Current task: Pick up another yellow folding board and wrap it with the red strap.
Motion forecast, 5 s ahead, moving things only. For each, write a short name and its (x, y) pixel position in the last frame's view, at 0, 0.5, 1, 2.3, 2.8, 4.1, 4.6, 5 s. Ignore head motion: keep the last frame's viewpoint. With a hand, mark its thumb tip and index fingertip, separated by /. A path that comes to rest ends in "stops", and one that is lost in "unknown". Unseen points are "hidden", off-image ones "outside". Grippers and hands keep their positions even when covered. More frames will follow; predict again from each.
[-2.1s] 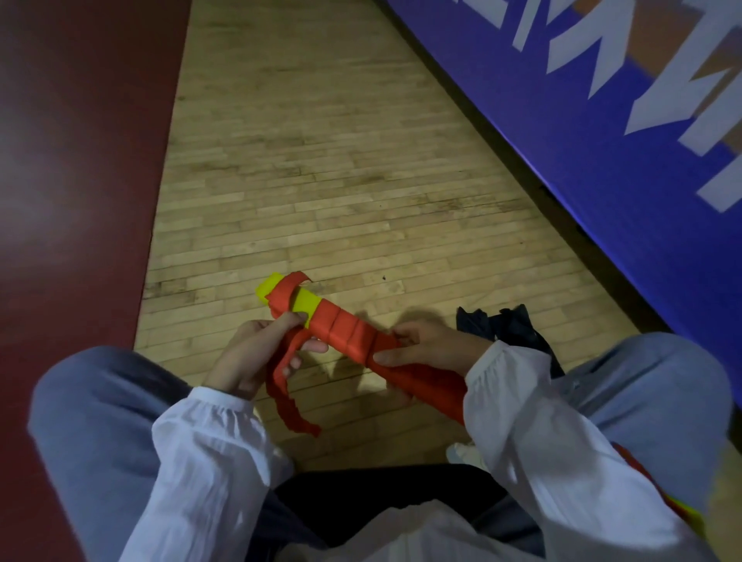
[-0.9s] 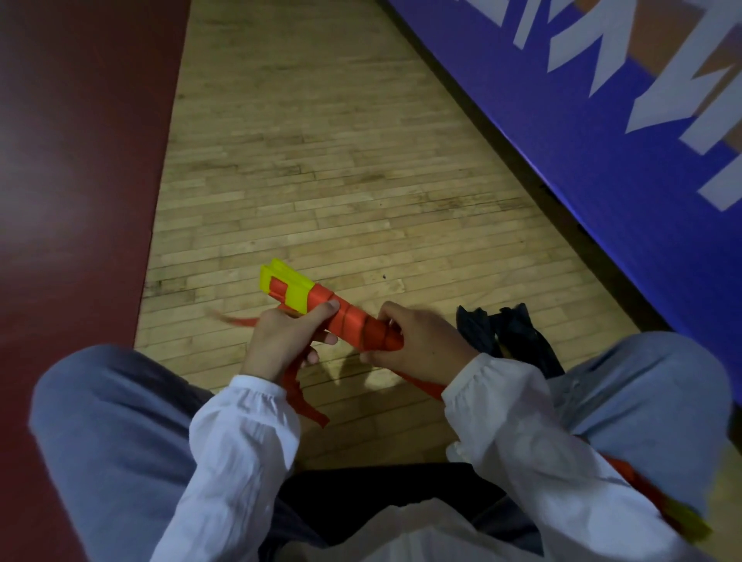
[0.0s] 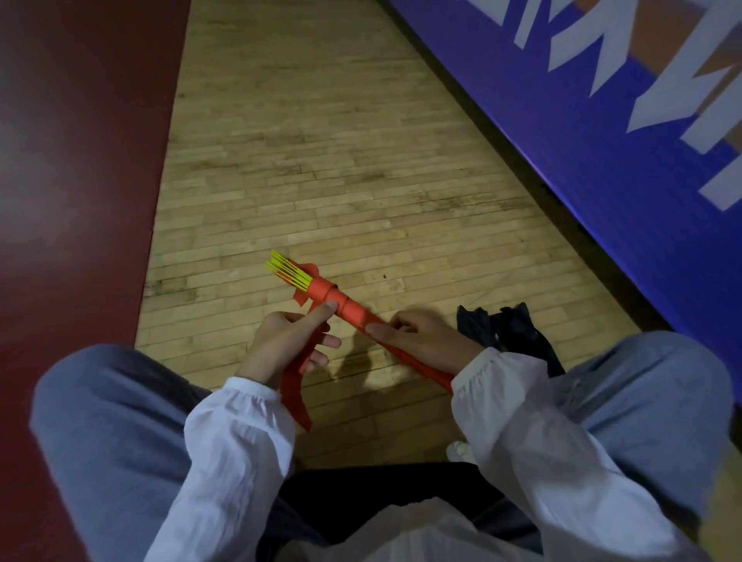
yellow folding board with red strap: (415, 362) (416, 371) (417, 376) (418, 377) (416, 379) (410, 388) (412, 383) (404, 385)
left hand: (337, 300)/(333, 328) (333, 303)/(331, 328) (329, 308)/(328, 332) (336, 292)/(342, 341) (334, 297)/(339, 333) (319, 308)/(328, 338) (311, 298)/(328, 328) (329, 300)/(327, 335)
right hand: (365, 323)/(378, 335) (353, 361)/(376, 326) (368, 349)/(373, 346) (363, 341)/(377, 334) (367, 335)/(375, 338) (358, 334)/(358, 347) (357, 334)/(368, 328) (347, 351)/(364, 330)

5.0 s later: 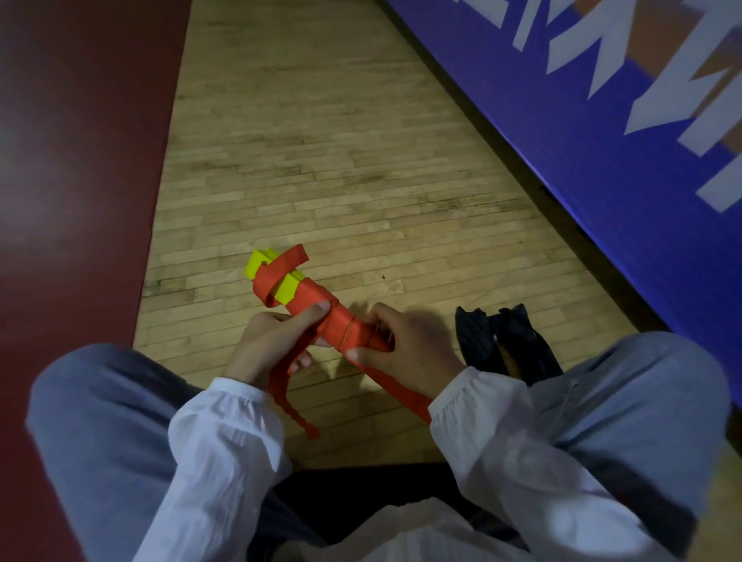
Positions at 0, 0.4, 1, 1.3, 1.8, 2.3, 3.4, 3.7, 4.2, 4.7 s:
yellow folding board with red strap: (401, 385) (400, 390) (404, 384) (403, 386) (399, 397) (400, 390) (413, 369) (410, 369) (406, 363) (405, 377)
left hand: (327, 299)/(325, 335) (323, 309)/(324, 343) (325, 305)/(330, 333) (324, 302)/(332, 330) (330, 311)/(327, 343) (327, 307)/(328, 339) (336, 319)/(347, 343) (335, 319)/(348, 338) (341, 303)/(340, 336) (333, 310)/(335, 347)
right hand: (345, 350)/(362, 329) (352, 332)/(358, 337) (354, 333)/(365, 330) (343, 342)/(365, 328) (339, 342)/(354, 335) (352, 336)/(353, 366) (370, 353)/(359, 347) (366, 354)/(359, 339) (353, 354)/(354, 324) (360, 327)/(358, 360)

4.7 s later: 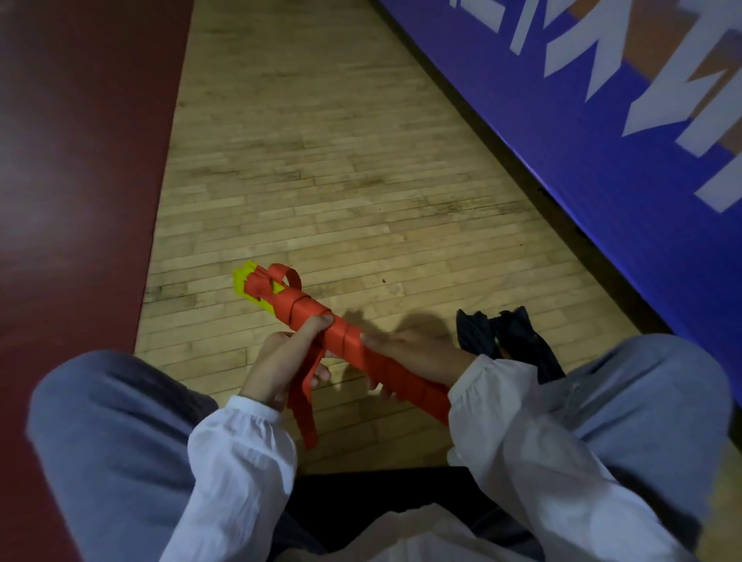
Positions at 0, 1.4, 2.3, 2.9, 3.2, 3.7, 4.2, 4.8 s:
yellow folding board with red strap: (403, 381) (402, 389) (400, 364) (400, 380) (397, 382) (404, 371) (398, 390) (396, 385)
left hand: (331, 314)/(334, 352) (326, 325)/(334, 356) (344, 306)/(347, 340) (341, 316)/(339, 351) (340, 319)/(341, 349) (339, 310)/(348, 341) (336, 323)/(344, 354) (332, 321)/(340, 348)
right hand: (358, 332)/(357, 365) (358, 341)/(361, 361) (354, 345)/(372, 340) (371, 327)/(362, 369) (364, 332)/(365, 375) (363, 329)/(369, 350) (349, 358)/(363, 348) (361, 346)/(363, 370)

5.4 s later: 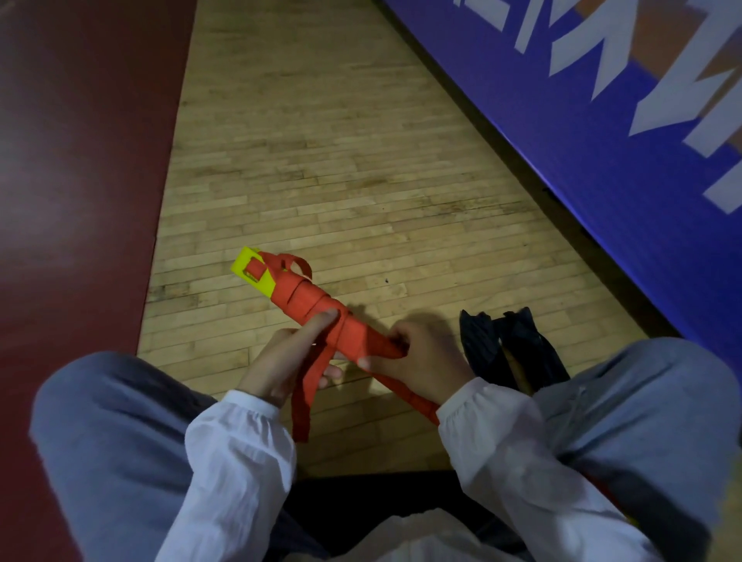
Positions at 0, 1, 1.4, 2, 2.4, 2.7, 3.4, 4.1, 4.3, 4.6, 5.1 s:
yellow folding board with red strap: (399, 371) (397, 384) (401, 365) (398, 377) (391, 373) (388, 366) (392, 347) (394, 344) (399, 335) (398, 336) (393, 340)
left hand: (337, 310)/(344, 343) (343, 319)/(343, 354) (347, 308)/(357, 334) (344, 330)/(351, 347) (345, 334)/(357, 338) (328, 299)/(353, 329) (340, 309)/(349, 330) (336, 311)/(349, 329) (337, 317)/(348, 336) (342, 316)/(348, 334) (335, 321)/(351, 329)
right hand: (354, 358)/(376, 345) (374, 335)/(366, 388) (374, 327)/(378, 352) (372, 345)/(373, 349) (344, 347)/(339, 309) (348, 344)/(342, 305) (351, 349)/(344, 302) (360, 329)/(383, 346) (362, 337)/(381, 332) (357, 348)/(380, 324) (373, 346)/(389, 346)

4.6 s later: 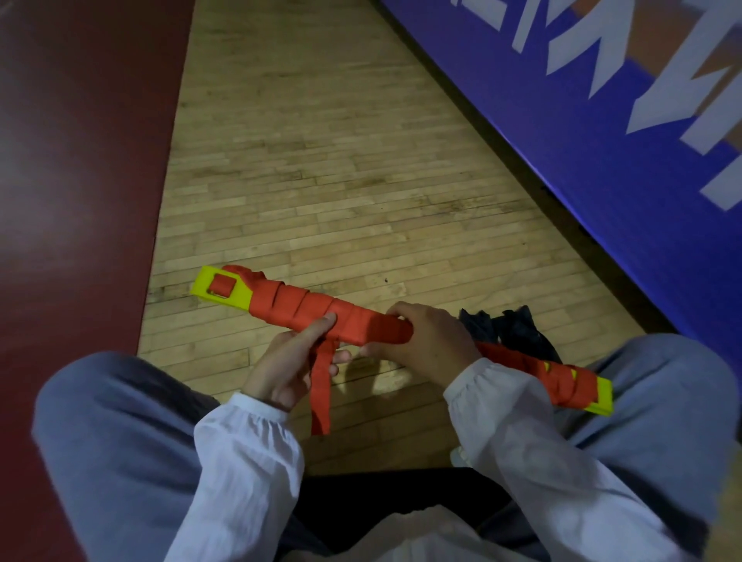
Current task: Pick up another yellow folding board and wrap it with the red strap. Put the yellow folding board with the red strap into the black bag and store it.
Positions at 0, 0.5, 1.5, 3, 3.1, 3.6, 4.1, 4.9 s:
yellow folding board with red strap: (397, 334) (392, 338) (395, 354) (405, 346) (407, 345) (418, 345) (475, 353) (614, 374)
left hand: (341, 315)/(347, 332) (334, 319)/(350, 328) (344, 313)/(351, 335) (340, 354)/(365, 343) (343, 362)/(365, 344) (379, 318)/(382, 328) (442, 299)/(450, 314) (554, 348)/(557, 361)
right hand: (357, 346)/(379, 323) (372, 343)/(388, 344) (372, 323)/(380, 352) (376, 327)/(384, 328) (378, 326)/(385, 327) (388, 327)/(399, 326) (442, 296)/(440, 303) (595, 319)/(590, 342)

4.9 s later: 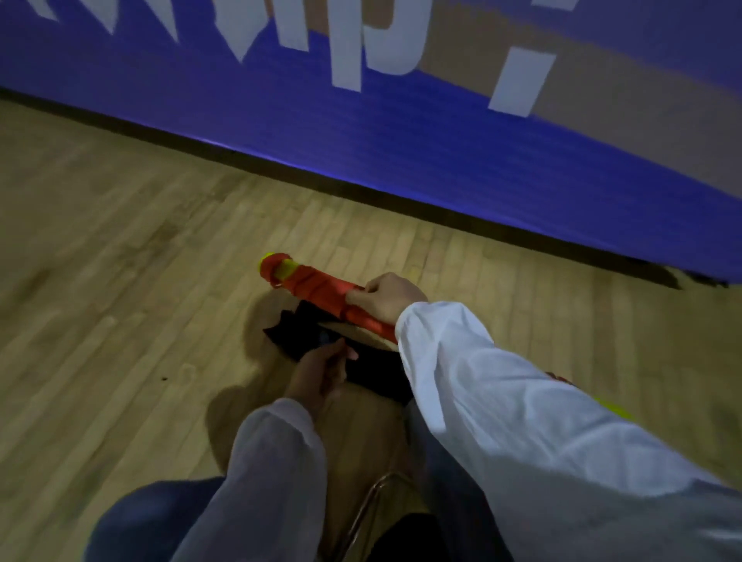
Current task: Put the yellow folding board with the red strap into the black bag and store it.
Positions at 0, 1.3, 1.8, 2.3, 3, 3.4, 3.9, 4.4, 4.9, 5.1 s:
yellow folding board with red strap: (397, 327) (488, 371) (465, 370) (463, 369) (454, 366) (439, 370) (420, 352) (421, 338) hidden hidden
long black bag: (325, 312) (358, 308) (344, 307) (341, 302) (338, 294) (354, 305) (356, 299) (366, 306) (372, 304) (372, 307)
left hand: (341, 343)/(351, 361) (438, 338)/(424, 336) (414, 346)/(416, 337) (402, 338)/(396, 331) (393, 329)/(395, 321) (410, 336)/(413, 335) (399, 330)/(401, 337) (445, 347)/(428, 346) (419, 348)/(421, 357) (438, 361)/(442, 368)
right hand: (343, 295)/(359, 313) (481, 354)/(483, 361) (458, 353)/(458, 361) (455, 354)/(455, 362) (428, 349)/(437, 360) (414, 326)/(418, 320) (419, 330)/(414, 330) (415, 325)/(414, 324) (437, 337)/(431, 343) (426, 339)/(430, 353)

